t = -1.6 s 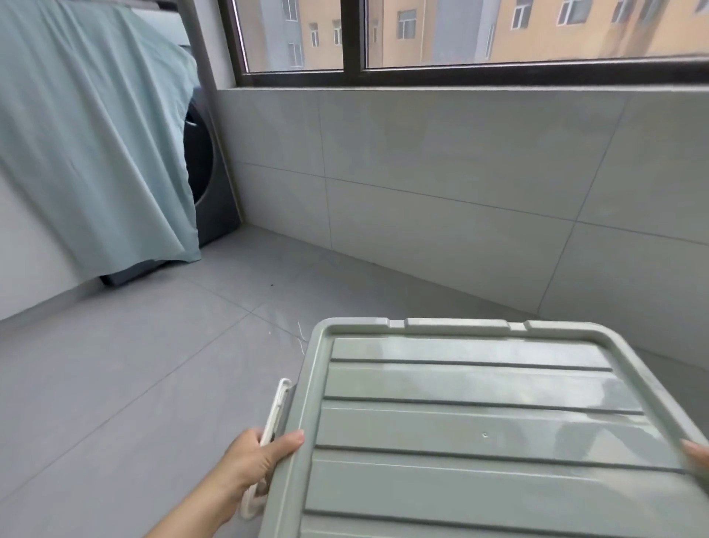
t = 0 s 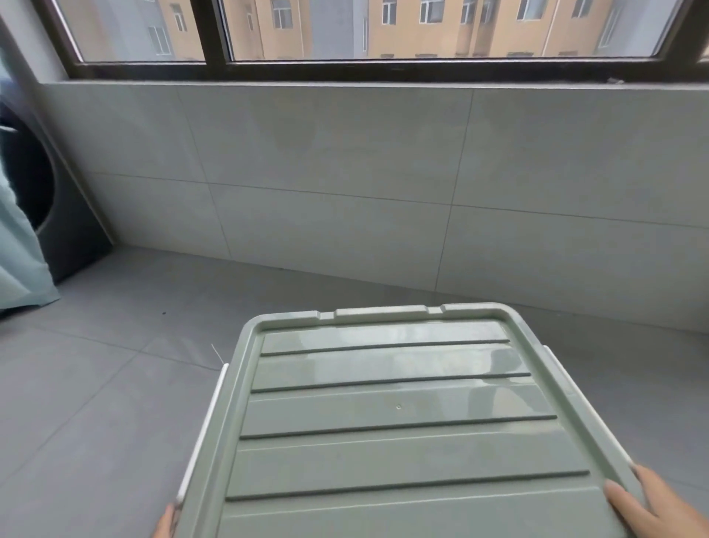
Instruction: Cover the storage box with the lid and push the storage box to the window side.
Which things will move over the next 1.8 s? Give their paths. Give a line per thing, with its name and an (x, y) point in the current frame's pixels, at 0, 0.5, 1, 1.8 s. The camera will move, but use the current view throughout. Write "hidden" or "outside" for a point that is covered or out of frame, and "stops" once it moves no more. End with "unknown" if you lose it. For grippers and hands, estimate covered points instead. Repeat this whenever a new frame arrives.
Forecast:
green plastic storage box with lid: hidden hidden (442, 282) (460, 269)

